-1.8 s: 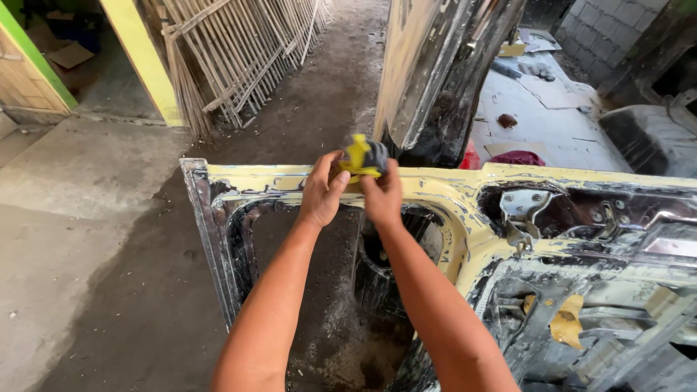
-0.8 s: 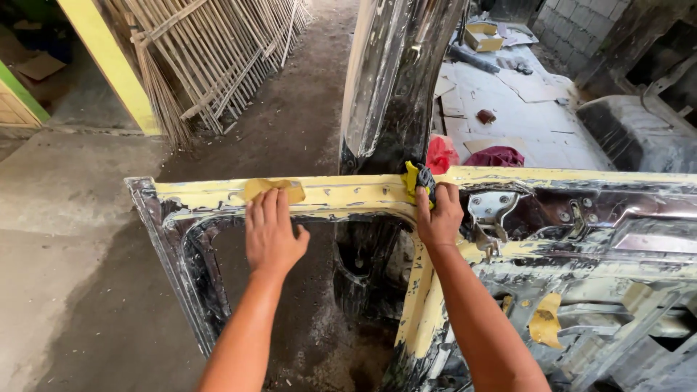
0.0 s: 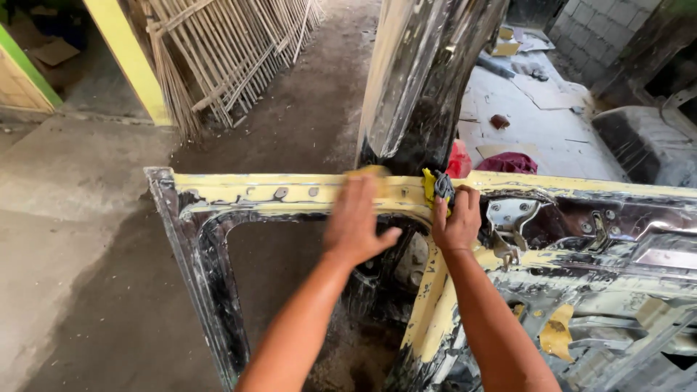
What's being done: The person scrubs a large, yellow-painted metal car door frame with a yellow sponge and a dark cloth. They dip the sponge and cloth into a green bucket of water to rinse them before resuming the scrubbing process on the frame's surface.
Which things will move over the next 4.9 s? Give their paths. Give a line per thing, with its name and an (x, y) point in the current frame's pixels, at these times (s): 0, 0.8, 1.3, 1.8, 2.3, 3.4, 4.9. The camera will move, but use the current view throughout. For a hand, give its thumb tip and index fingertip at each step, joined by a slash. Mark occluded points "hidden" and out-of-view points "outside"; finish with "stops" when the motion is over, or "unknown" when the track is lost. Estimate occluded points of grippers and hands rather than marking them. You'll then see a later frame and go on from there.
yellow and dark grey cloth wad: (438, 186) (364, 181) (365, 181) (364, 184) (364, 180) (453, 207) (459, 205)
tan sandpaper piece: (367, 179) (249, 174) (262, 172) (248, 184) (300, 182) (391, 194) (416, 187)
left hand: (399, 229)/(367, 174) (295, 219)/(254, 171) (304, 218)/(266, 169) (292, 224)/(254, 184) (331, 230)/(306, 183) (418, 237)/(402, 192) (460, 238)/(429, 195)
right hand: (440, 197)/(452, 193) (371, 190)/(374, 163) (371, 191)/(374, 164) (369, 189)/(373, 165) (369, 191)/(374, 164) (457, 219)/(470, 199) (460, 217)/(477, 196)

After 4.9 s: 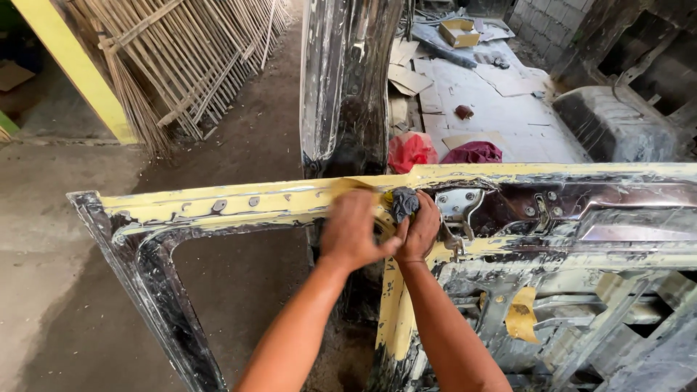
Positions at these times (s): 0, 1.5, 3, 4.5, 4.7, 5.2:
yellow and dark grey cloth wad: (403, 203) (411, 198) (319, 191) (406, 206) stops
tan sandpaper piece: (354, 189) (302, 189) (182, 195) (375, 181) (386, 183) (371, 191)
left hand: (400, 236)/(370, 195) (344, 232)/(319, 189) (236, 230)/(196, 197) (393, 257)/(382, 188) (396, 260)/(387, 198) (399, 251)/(377, 201)
right hand: (405, 214)/(420, 192) (410, 211)/(424, 189) (324, 196)/(309, 176) (407, 218)/(416, 196) stops

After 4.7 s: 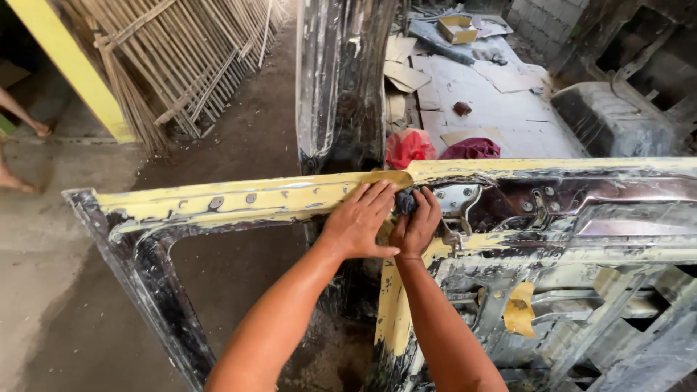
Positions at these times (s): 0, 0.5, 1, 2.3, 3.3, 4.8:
yellow and dark grey cloth wad: (405, 201) (407, 203) (410, 202) (348, 186) (306, 188) (407, 200)
tan sandpaper piece: (387, 180) (372, 187) (382, 186) (261, 190) (163, 196) (385, 175)
left hand: (396, 254)/(388, 194) (399, 245)/(378, 196) (407, 252)/(392, 201) (300, 237)/(278, 193) (224, 231)/(182, 195) (383, 225)/(383, 203)
right hand: (406, 212)/(416, 193) (410, 214)/(420, 193) (410, 212)/(419, 191) (361, 194)/(351, 169) (313, 198)/(306, 172) (402, 216)/(415, 192)

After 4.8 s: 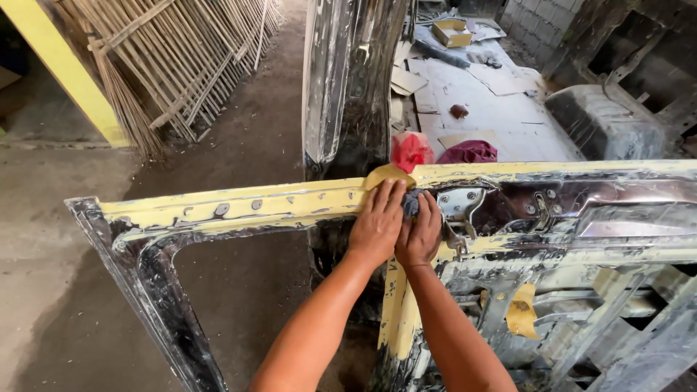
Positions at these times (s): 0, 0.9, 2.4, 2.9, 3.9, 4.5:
yellow and dark grey cloth wad: (412, 203) (411, 205) (413, 205) (403, 211) outside outside
tan sandpaper piece: (389, 177) (280, 197) (229, 203) (328, 231) outside outside
left hand: (387, 227)/(388, 206) (307, 237)/(285, 195) (244, 231)/(241, 201) (327, 235)/(327, 228) outside outside
right hand: (407, 218)/(420, 194) (409, 216)/(421, 193) (411, 219)/(423, 193) (404, 220)/(413, 199) outside outside

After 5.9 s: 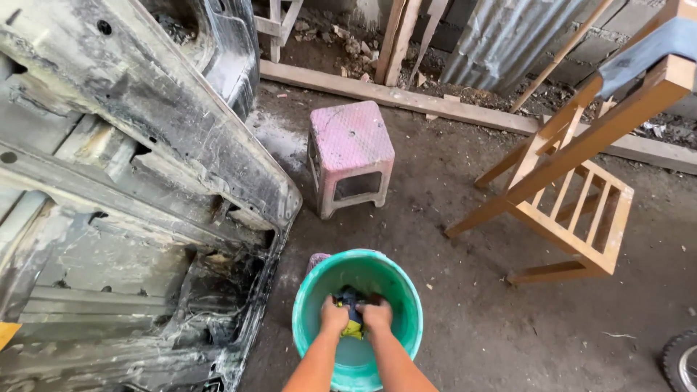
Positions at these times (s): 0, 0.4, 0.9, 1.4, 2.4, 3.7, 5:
yellow and dark grey cloth wad: (351, 313) (353, 332) (357, 325) (347, 321) (352, 329) (344, 323) (350, 328)
left hand: (348, 304)/(337, 295) (344, 311)/(330, 303) (352, 304)/(331, 297) (339, 320)/(323, 308) (336, 315)/(334, 305) (332, 295)/(339, 294) (338, 321)/(335, 316)
right hand: (356, 302)/(366, 290) (361, 320)/(364, 314) (370, 315)/(376, 305) (356, 322)/(361, 318) (372, 319)/(368, 319) (363, 308)/(362, 307) (365, 316)/(368, 320)

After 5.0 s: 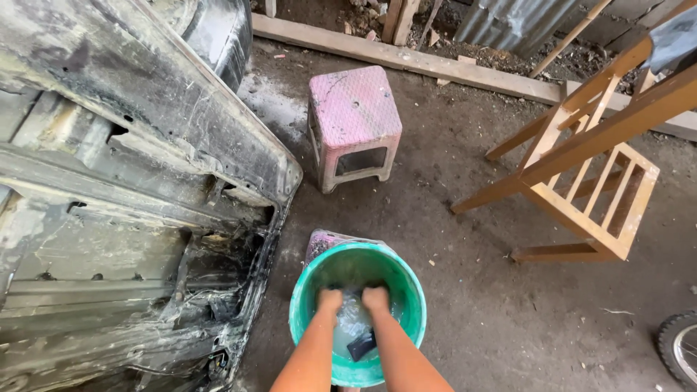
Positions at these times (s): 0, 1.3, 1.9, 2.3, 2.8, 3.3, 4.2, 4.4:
yellow and dark grey cloth wad: (352, 298) (259, 169) outside hidden outside hidden hidden hidden
tan sandpaper piece: hidden (306, 168) outside outside outside outside hidden hidden
left hand: (340, 293)/(337, 287) (274, 171)/(242, 153) outside unknown
right hand: (367, 287)/(370, 291) (287, 173)/(290, 162) outside outside outside outside unknown

